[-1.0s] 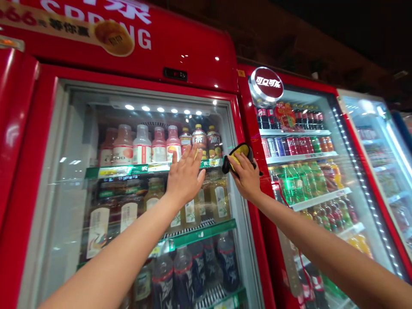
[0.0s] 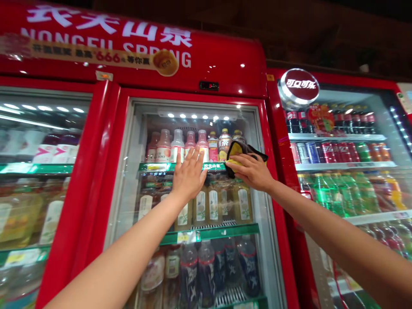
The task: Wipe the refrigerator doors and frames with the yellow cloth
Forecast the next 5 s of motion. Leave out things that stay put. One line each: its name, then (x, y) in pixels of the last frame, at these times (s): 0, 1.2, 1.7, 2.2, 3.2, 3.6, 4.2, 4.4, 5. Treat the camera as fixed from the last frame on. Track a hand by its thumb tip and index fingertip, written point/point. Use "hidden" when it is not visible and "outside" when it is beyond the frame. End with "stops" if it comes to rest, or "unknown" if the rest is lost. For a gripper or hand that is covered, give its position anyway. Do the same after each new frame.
yellow and dark gray cloth: (242, 155) (216, 146) (198, 162) (174, 179) (151, 197) (156, 208) (211, 192) (213, 179) (226, 194)
left hand: (206, 169)/(204, 151) (172, 179)/(171, 158) (142, 196)/(143, 173) (124, 204)/(127, 181) (102, 231)/(96, 200) (116, 231)/(114, 201) (162, 223)/(165, 196) (172, 218)/(174, 191) (195, 215)/(196, 191)
right hand: (234, 168)/(226, 159) (204, 161)/(197, 153) (183, 178)/(175, 166) (159, 196)/(150, 188) (131, 214)/(122, 206) (140, 229)/(127, 219) (195, 209)/(187, 198) (199, 196)/(193, 182) (219, 212)/(209, 200)

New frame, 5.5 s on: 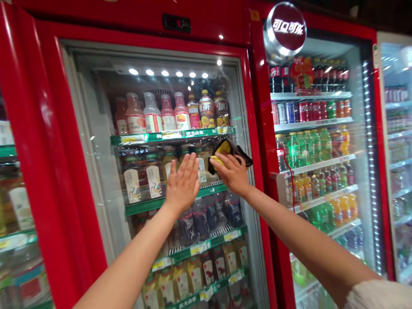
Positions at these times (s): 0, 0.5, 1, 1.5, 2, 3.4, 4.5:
yellow and dark gray cloth: (228, 154) (254, 168) (254, 189) (242, 192) (225, 199) (189, 198) (137, 231)
left hand: (199, 180)/(199, 159) (210, 188)/(212, 167) (211, 204)/(212, 185) (211, 217)/(208, 197) (200, 227)/(193, 206) (143, 255)/(136, 231) (103, 293)/(90, 266)
right hand: (221, 170)/(212, 161) (246, 183)/(238, 175) (249, 203)/(239, 192) (240, 208)/(231, 198) (218, 218)/(211, 206) (177, 217)/(168, 204) (124, 255)/(107, 247)

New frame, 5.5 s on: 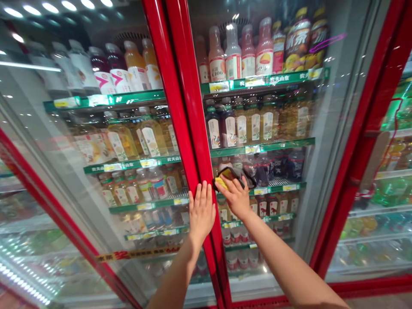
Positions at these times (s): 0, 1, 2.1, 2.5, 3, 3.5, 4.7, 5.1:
yellow and dark gray cloth: (232, 178) (277, 172) (301, 180) (338, 171) (347, 169) (341, 176) (300, 208) (271, 204)
left hand: (215, 202)/(211, 184) (245, 199)/(244, 180) (282, 196)/(283, 176) (288, 196)/(291, 177) (290, 197)/(293, 179) (291, 202)/(293, 181) (257, 231)/(256, 208) (240, 239)/(242, 215)
right hand: (226, 189)/(216, 181) (270, 186)/(263, 172) (297, 191)/(289, 177) (326, 183)/(326, 169) (333, 181)/(337, 165) (328, 189)/(330, 173) (296, 219)/(285, 206) (270, 217)/(261, 201)

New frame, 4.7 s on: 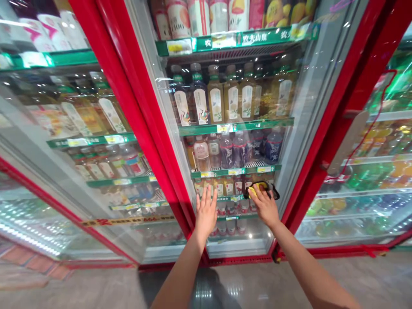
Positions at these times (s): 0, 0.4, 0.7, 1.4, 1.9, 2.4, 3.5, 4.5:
yellow and dark gray cloth: (261, 191) (234, 186) (233, 178) (201, 198) (202, 204) (205, 206) (199, 197) (229, 200)
left hand: (216, 210)/(216, 189) (199, 216)/(203, 196) (187, 222)/(191, 201) (175, 227)/(181, 206) (177, 229)/(183, 208) (181, 233)/(186, 211) (179, 232)/(184, 212) (189, 234)/(194, 215)
right hand: (256, 200)/(247, 188) (231, 198)/(225, 183) (224, 191)/(222, 175) (196, 209)/(185, 200) (197, 215)/(185, 210) (199, 219)/(191, 215) (199, 208)/(190, 201) (228, 212)/(218, 206)

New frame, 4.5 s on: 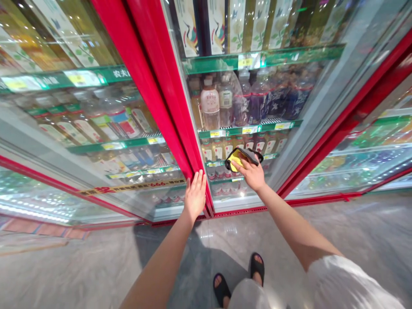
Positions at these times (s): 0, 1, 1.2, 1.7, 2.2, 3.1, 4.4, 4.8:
yellow and dark gray cloth: (243, 159) (267, 163) (264, 166) (268, 167) (262, 176) (273, 176) (296, 169) (290, 178)
left hand: (202, 194)/(205, 176) (241, 187)/(244, 169) (246, 186)/(249, 167) (241, 184)/(243, 168) (236, 180)/(238, 168) (238, 184)/(241, 172) (257, 188)/(266, 178) (253, 192)/(263, 183)
right hand: (241, 171)/(231, 165) (269, 171)/(258, 168) (270, 172)/(260, 173) (271, 175)/(261, 168) (254, 184)/(250, 174) (263, 179)/(265, 172) (286, 175)/(290, 168) (284, 183)/(286, 175)

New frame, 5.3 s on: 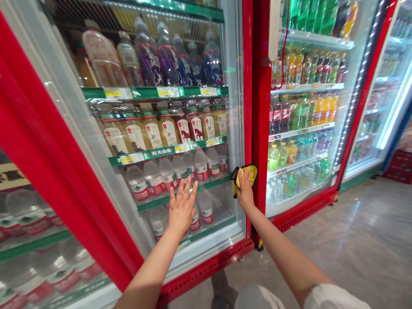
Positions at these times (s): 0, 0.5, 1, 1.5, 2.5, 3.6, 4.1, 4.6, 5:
yellow and dark gray cloth: (244, 178) (231, 175) (206, 184) (185, 193) (149, 203) (144, 233) (160, 243) (158, 242) (164, 244)
left hand: (194, 209)/(199, 182) (177, 214)/(177, 187) (162, 219)/(155, 193) (128, 233)/(130, 206) (100, 263)/(95, 232) (89, 285)/(101, 248) (100, 294)/(115, 255) (116, 280)/(123, 249) (120, 277)/(121, 250)
right hand: (240, 188)/(240, 170) (224, 189)/(220, 170) (204, 197)/(191, 185) (181, 207)/(165, 195) (145, 220)/(126, 210) (139, 254)/(118, 255) (160, 259)/(146, 264) (153, 259)/(138, 260) (160, 260)/(144, 261)

